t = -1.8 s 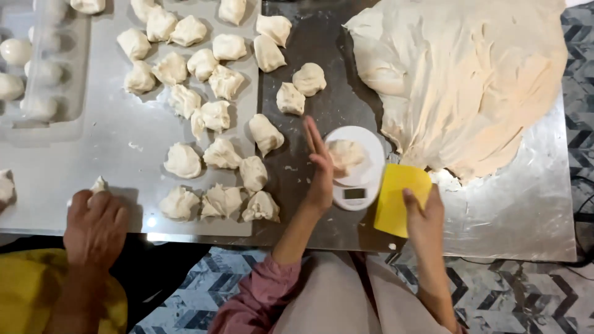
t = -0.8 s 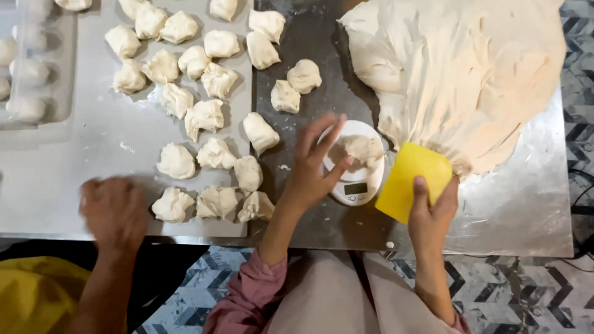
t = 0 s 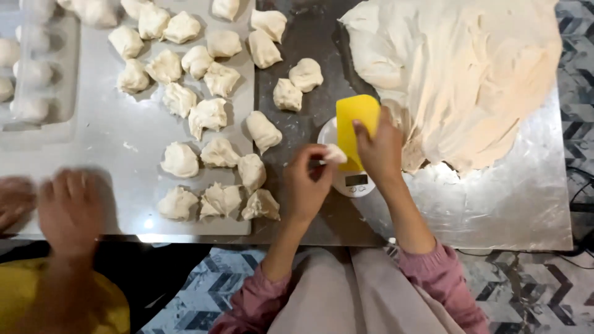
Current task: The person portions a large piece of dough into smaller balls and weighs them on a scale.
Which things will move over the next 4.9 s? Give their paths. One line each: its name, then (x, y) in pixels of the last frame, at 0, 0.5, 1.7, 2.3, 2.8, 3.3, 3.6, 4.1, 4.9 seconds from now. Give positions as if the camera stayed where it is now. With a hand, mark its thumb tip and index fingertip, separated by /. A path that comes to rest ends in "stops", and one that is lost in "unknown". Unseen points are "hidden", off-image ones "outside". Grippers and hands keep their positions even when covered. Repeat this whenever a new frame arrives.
yellow dough scraper: (355, 130) (553, 213) (533, 215) (377, 154) (330, 139) (535, 169) (550, 207) (509, 174) (467, 152)
small dough portion: (360, 140) (360, 140) (360, 140) (360, 140) (360, 140) (360, 140) (360, 140) (360, 140) (341, 120)
left hand: (338, 165)/(333, 154) (439, 211)/(432, 167) (459, 185)/(463, 156) (354, 169)/(346, 154) (334, 171)/(331, 153) (442, 175)/(437, 151) (447, 182)/(441, 159) (373, 196)/(345, 171) (352, 119)/(348, 114)
right hand: (360, 125)/(375, 115) (570, 214)/(574, 200) (548, 214)/(557, 213) (389, 158)/(394, 147) (340, 149)/(344, 135) (541, 170)/(549, 160) (568, 204)/(581, 199) (519, 172)/(527, 160) (475, 149)/(488, 137)

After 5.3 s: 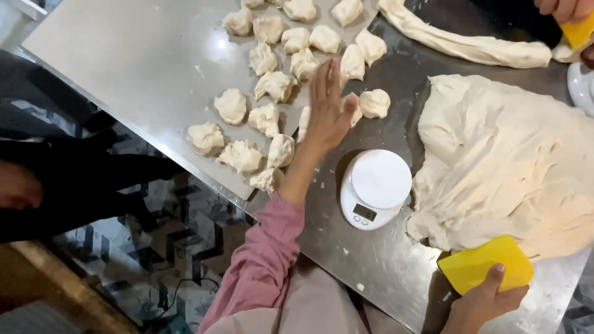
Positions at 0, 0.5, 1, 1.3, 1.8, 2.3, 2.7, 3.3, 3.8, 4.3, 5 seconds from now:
yellow dough scraper: (485, 265) (506, 275) outside outside outside outside (552, 330) (443, 245) (447, 259) (432, 304) (442, 273)
large dough mass: (506, 167) (506, 167) (506, 167) (519, 169) (509, 181) (530, 172) (524, 188) (530, 184) stops
small dough portion: (367, 123) (336, 83) stops
small dough portion: hidden hidden hidden hidden hidden hidden hidden (428, 268) (427, 274) (401, 208) (423, 185)
left hand: (344, 95)/(338, 67) (506, 212)/(541, 158) (526, 303)/(566, 279) (520, 293)/(549, 272) (591, 253)/outside (554, 263)/outside (467, 295)/(488, 283) (418, 293)/(429, 276) (413, 283)/(434, 265) (389, 213)/(402, 181) (416, 193)/(427, 147)
right hand: (497, 268)/(509, 265) (527, 279)/(541, 272) outside outside outside outside (563, 332)/(576, 327) (446, 258)/(458, 250) (447, 271)/(465, 269) (442, 293)/(447, 298) (452, 265)/(459, 263)

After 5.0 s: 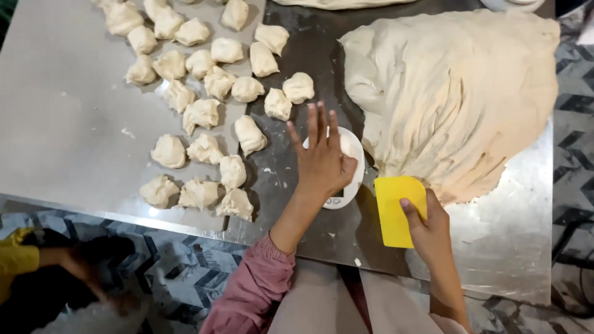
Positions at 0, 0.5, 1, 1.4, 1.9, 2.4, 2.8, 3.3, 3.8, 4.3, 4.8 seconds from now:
yellow dough scraper: (401, 211) (416, 209) (422, 208) (420, 205) (322, 148) (312, 159) (362, 166) (510, 221) (487, 200) (489, 204) (414, 180)
small dough portion: (344, 146) (322, 152) (322, 152) (322, 152) (310, 161) (315, 159) (320, 157) stops
left hand: (344, 156)/(330, 113) (266, 192)/(275, 183) (277, 195)/(292, 194) (294, 185)/(295, 183) (312, 167)/(303, 151) (303, 180)/(304, 169) (304, 161)/(290, 137) (450, 203)/(432, 165) (432, 169)/(456, 146) (351, 175)/(348, 163) (383, 199)/(391, 182)
right hand: (404, 200)/(411, 195) (424, 202)/(427, 194) (428, 202)/(434, 190) (429, 197)/(437, 186) (323, 142)/(333, 129) (316, 162)/(330, 150) (377, 157)/(373, 147) (528, 217)/(531, 199) (496, 198)/(503, 195) (500, 196)/(507, 195) (420, 177)/(433, 170)

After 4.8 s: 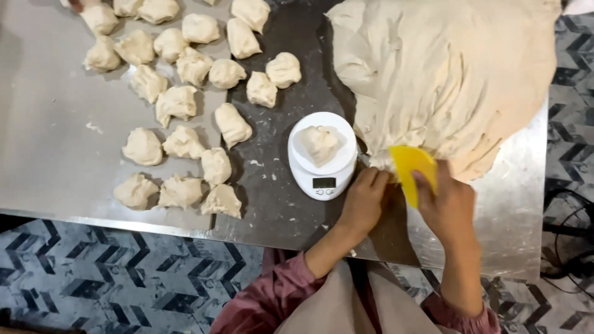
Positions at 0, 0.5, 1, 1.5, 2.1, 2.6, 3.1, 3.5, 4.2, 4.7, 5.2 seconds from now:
yellow dough scraper: (413, 173) (382, 171) (388, 173) (377, 214) (387, 214) (388, 213) (388, 214) (393, 211) (389, 216) (401, 224) (467, 279)
large dough mass: (444, 82) (444, 82) (444, 82) (444, 82) (444, 82) (444, 82) (444, 82) (444, 82) (444, 82) (444, 82) (467, 78)
small dough portion: (320, 145) (320, 145) (320, 145) (320, 145) (309, 138) (309, 143) (309, 143) (309, 143) (258, 125) (243, 167) (243, 167)
left hand: (379, 191)/(389, 174) (364, 207)/(369, 190) (362, 216)/(366, 203) (363, 216)/(365, 199) (333, 155)/(323, 130) (274, 155)/(266, 130) (245, 119)/(240, 101) (329, 136)/(331, 115) (230, 119)/(256, 99) (324, 161)/(310, 115) (486, 176)/(511, 148)
right hand: (420, 171)/(434, 165) (386, 172)/(397, 159) (396, 180)/(408, 173) (383, 206)/(392, 184) (391, 202)/(389, 192) (391, 202)/(391, 194) (390, 203)/(389, 192) (396, 200)/(396, 191) (390, 204)/(390, 193) (409, 214)/(406, 199) (481, 271)/(479, 256)

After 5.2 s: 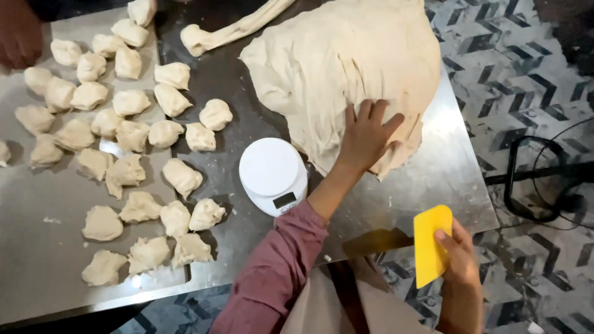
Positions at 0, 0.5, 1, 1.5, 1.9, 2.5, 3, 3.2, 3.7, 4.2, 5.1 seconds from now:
yellow dough scraper: (432, 245) (392, 153) (333, 184) (391, 196) (318, 194) (334, 209) (352, 227) (350, 228) (236, 159) (241, 161) (309, 157)
large dough mass: (348, 79) (347, 95) (343, 92) (335, 98) stops
small dough portion: hidden hidden hidden (331, 226) (328, 220) (319, 233) (252, 163) (247, 167) (243, 175) (241, 179) (238, 187)
left hand: (395, 150)/(399, 121) (374, 199)/(373, 190) (363, 226)/(362, 214) (329, 264)/(332, 248) (337, 245)/(324, 224) (318, 255)/(315, 233) (253, 184)/(245, 163) (258, 181)/(247, 169) (244, 191)/(237, 175) (248, 199)/(247, 184) (298, 225)/(291, 210)
right hand: (439, 233)/(434, 219) (398, 148)/(407, 141) (342, 186)/(341, 173) (383, 199)/(393, 195) (333, 197)/(343, 199) (341, 213)/(344, 198) (349, 219)/(356, 206) (347, 218)/(354, 202) (244, 158)/(248, 144) (247, 169)/(249, 155) (312, 147)/(308, 139)

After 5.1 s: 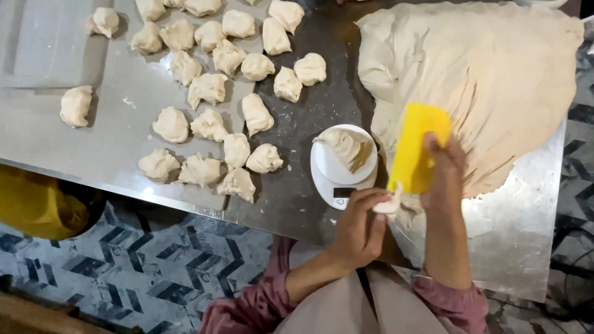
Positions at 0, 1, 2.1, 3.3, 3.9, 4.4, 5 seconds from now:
yellow dough scraper: (419, 148) (399, 184) (343, 124) (472, 169) (453, 156) (447, 157) (531, 259)
small dough portion: (346, 148) (346, 148) (346, 148) (346, 148) (354, 137) (288, 112) (303, 114)
left hand: (379, 213)/(382, 196) (305, 164)/(302, 146) (321, 147)/(321, 136) (302, 155)/(310, 151) (372, 142)/(361, 122) (319, 117)/(303, 98) (509, 228)/(560, 161)
right hand: (430, 140)/(429, 130) (402, 181)/(417, 171) (345, 118)/(363, 112) (489, 163)/(500, 150) (457, 149)/(468, 143) (454, 148)/(467, 142) (554, 254)/(557, 239)

